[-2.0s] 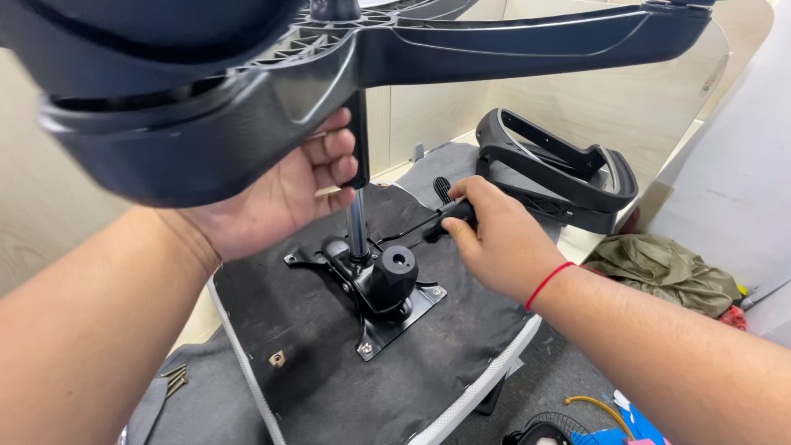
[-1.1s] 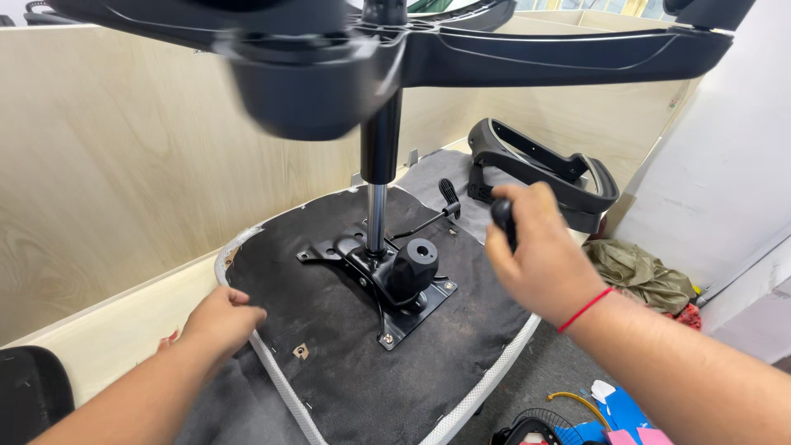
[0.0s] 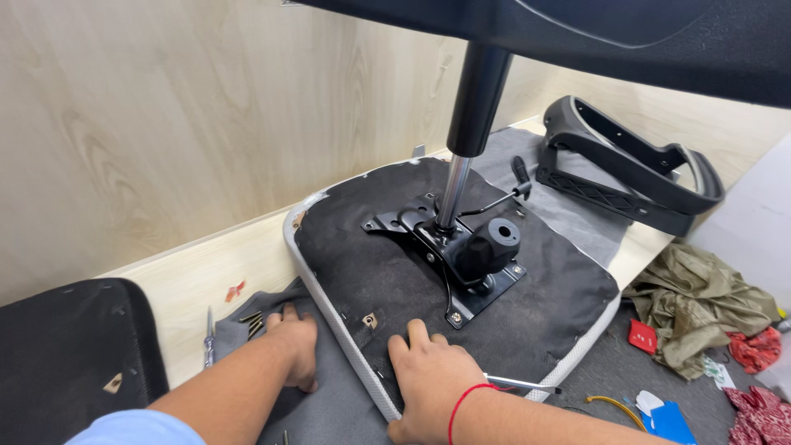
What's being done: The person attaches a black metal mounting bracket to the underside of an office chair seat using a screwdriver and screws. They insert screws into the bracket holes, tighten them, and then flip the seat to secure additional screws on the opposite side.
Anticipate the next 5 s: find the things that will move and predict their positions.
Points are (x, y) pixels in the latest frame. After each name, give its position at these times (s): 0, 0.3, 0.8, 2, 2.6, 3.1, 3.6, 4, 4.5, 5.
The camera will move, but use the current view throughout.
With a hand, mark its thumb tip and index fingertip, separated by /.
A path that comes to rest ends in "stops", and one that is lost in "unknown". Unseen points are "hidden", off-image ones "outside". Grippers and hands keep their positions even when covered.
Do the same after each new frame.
office chair seat with mounting bracket: (442, 269) (455, 263) (469, 261) (477, 251) (476, 253) (471, 247) (481, 251) (473, 252) stops
black-handled screwdriver: (488, 379) (534, 385) (624, 380) (578, 341) (681, 412) (691, 393) (485, 317) (383, 341) (375, 364) (412, 309)
short metal screw: hidden hidden (304, 437) (304, 437) (304, 437) (304, 437) (304, 437) (304, 437) outside (340, 338)
gray cloth: (324, 389) (324, 389) (324, 389) (324, 389) (324, 389) (324, 389) (358, 384) (339, 379) (385, 384) (385, 384)
left hand: (314, 393)/(299, 310) (311, 394)/(301, 313) (305, 393)/(297, 315) (291, 394)/(284, 322) (337, 270)/(332, 279) (328, 275)/(322, 283) (247, 319)/(244, 315) (246, 360)/(254, 350) (305, 437)/(314, 426) (349, 341)/(348, 338)
right hand: (400, 432)/(404, 357) (446, 434)/(434, 355) (538, 424)/(497, 340) (590, 388)/(572, 322) (609, 359)/(621, 361) (599, 359)/(617, 353) (492, 340)/(477, 309) (397, 367)/(372, 317) (378, 392)/(374, 343) (406, 335)/(408, 304)

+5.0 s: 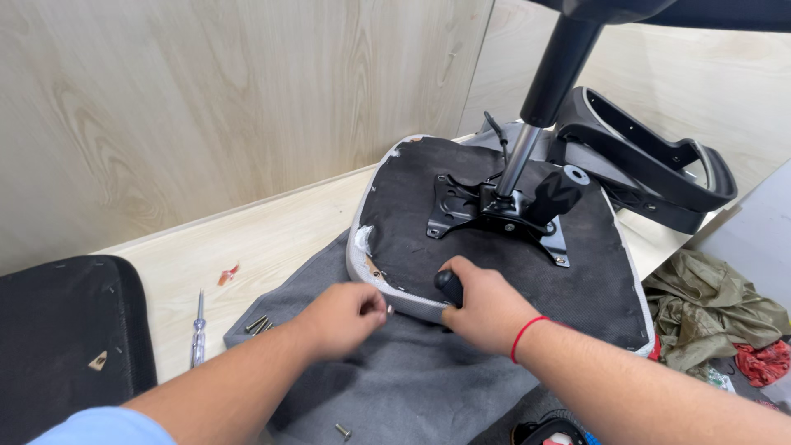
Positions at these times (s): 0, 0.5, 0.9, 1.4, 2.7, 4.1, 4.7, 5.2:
black five-legged chair base: (606, 10) (606, 10) (606, 10) (606, 10) outside (573, 6) stops
black-handled screwdriver: (449, 286) (498, 272) (488, 270) (486, 270) (574, 124) (475, 160) (467, 167) (462, 169)
short metal screw: (388, 309) (433, 229) (437, 210) (437, 215) (437, 226) (433, 221) stops
left hand: (381, 320)/(379, 317) (425, 244)/(419, 227) (424, 219)/(420, 212) (423, 228)/(421, 221) (423, 237)/(423, 235) (428, 236)/(427, 232) stops
right hand: (445, 310)/(443, 281) (496, 291)/(497, 275) (489, 288)/(492, 279) (490, 286)/(490, 280) (609, 8)/(550, 85) (473, 160)/(493, 120) (455, 167)/(489, 138) (446, 171)/(483, 136)

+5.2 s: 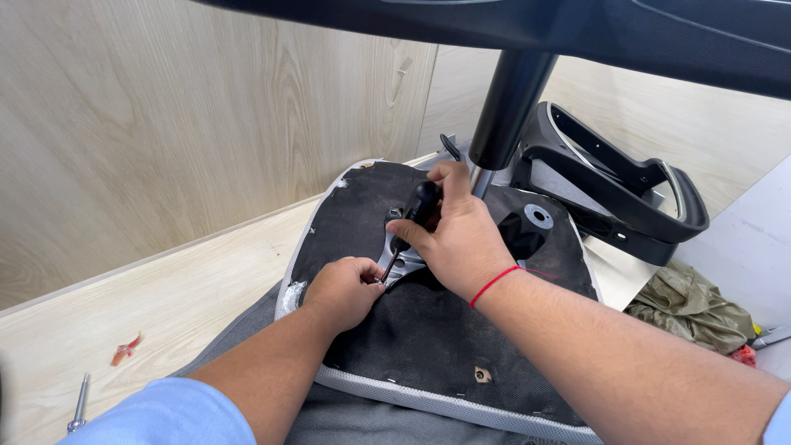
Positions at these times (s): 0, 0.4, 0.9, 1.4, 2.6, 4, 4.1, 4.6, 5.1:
black-handled screwdriver: (412, 222) (395, 222) (410, 212) (461, 298) (438, 324) stops
left hand: (383, 287)/(385, 283) (382, 283)/(382, 283) (381, 286)/(383, 278) (375, 278)/(383, 275) (382, 286)/(379, 282) (402, 293)/(390, 288) (400, 288)/(386, 290) (399, 283)/(393, 282) (388, 289)/(372, 259)
right hand: (391, 226)/(435, 182) (388, 217)/(401, 178) (412, 202)/(428, 164) (489, 280)/(502, 277) (462, 297)/(471, 302) stops

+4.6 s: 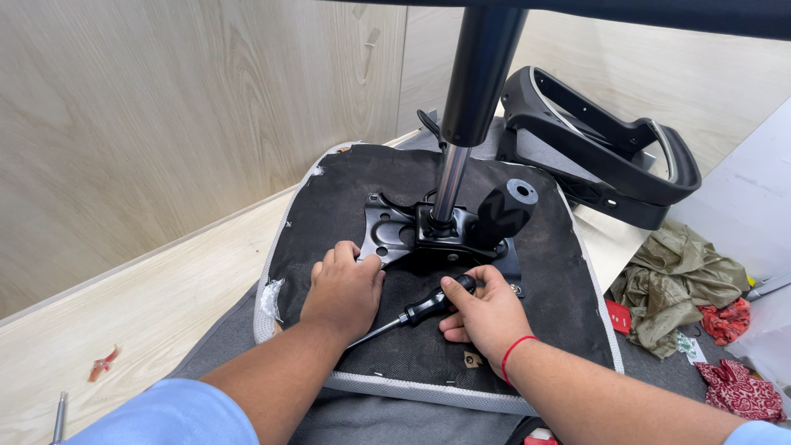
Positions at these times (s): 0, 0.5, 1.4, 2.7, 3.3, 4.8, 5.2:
black-handled screwdriver: (425, 308) (425, 309) (424, 308) (405, 218) (391, 216) (361, 217) (376, 223)
left hand: (382, 272)/(376, 272) (370, 280)/(352, 250) (365, 275)/(372, 269) (360, 276)/(363, 272) (360, 276)/(364, 274) (367, 299)/(362, 264) (361, 319)/(356, 270)
right hand: (445, 280)/(455, 282) (447, 282)/(458, 282) (444, 280)/(456, 282) (414, 206)/(425, 175) (385, 204)/(409, 166) (350, 200)/(357, 179) (374, 198)/(366, 177)

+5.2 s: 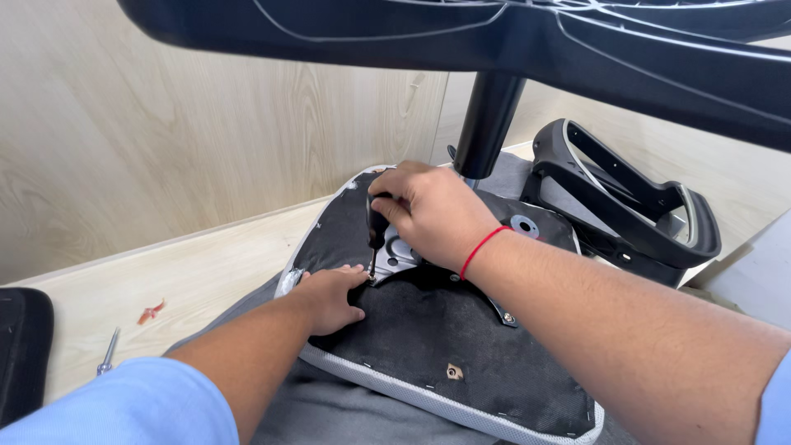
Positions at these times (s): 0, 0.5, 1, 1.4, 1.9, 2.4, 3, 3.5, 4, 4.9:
black-handled screwdriver: (377, 229) (380, 233) (394, 230) (391, 234) (378, 233) (387, 225) (366, 222) (368, 223) (373, 228) (380, 227)
left hand: (361, 314)/(365, 272) (361, 313)/(364, 270) (356, 317)/(364, 272) (353, 320)/(358, 274) (356, 319)/(362, 288) (355, 324)/(365, 280) (352, 322)/(362, 277) (351, 323)/(364, 273) (352, 322)/(362, 276) (352, 326)/(362, 280)
right hand: (378, 208)/(375, 191) (383, 208)/(379, 197) (410, 202)/(402, 188) (394, 213)/(400, 201) (379, 205)/(378, 192) (397, 193)/(390, 177) (364, 193)/(372, 178) (369, 195)/(378, 182) (377, 193)/(387, 189) (391, 194)/(392, 177)

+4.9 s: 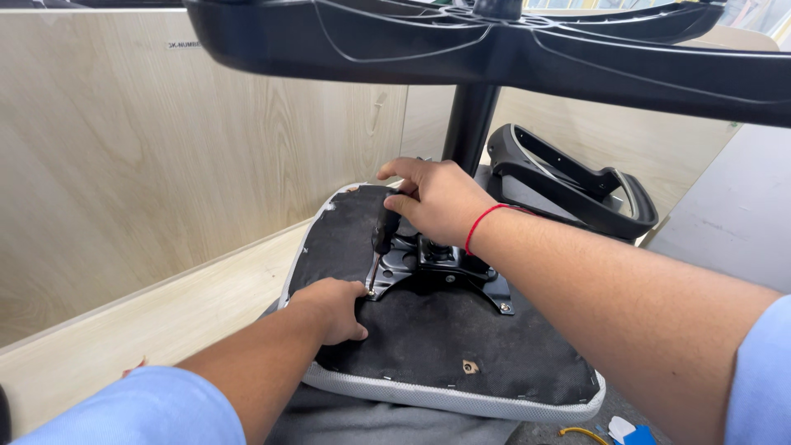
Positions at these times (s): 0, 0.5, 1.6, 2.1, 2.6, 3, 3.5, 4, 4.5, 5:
left hand: (364, 337)/(363, 293) (351, 348)/(365, 293) (371, 289)/(369, 289) (366, 290)/(368, 286) (352, 332)/(369, 293) (348, 333)/(367, 295) (350, 333)/(369, 290) (353, 332)/(358, 293) (347, 342)/(357, 293) (338, 351)/(356, 289)
right hand: (391, 202)/(387, 187) (378, 207)/(379, 192) (385, 219)/(382, 201) (394, 201)/(394, 191) (387, 208)/(390, 194) (376, 207)/(376, 197) (360, 212)/(365, 195) (373, 202)/(377, 192) (392, 205)/(388, 195) (378, 213)/(397, 203)

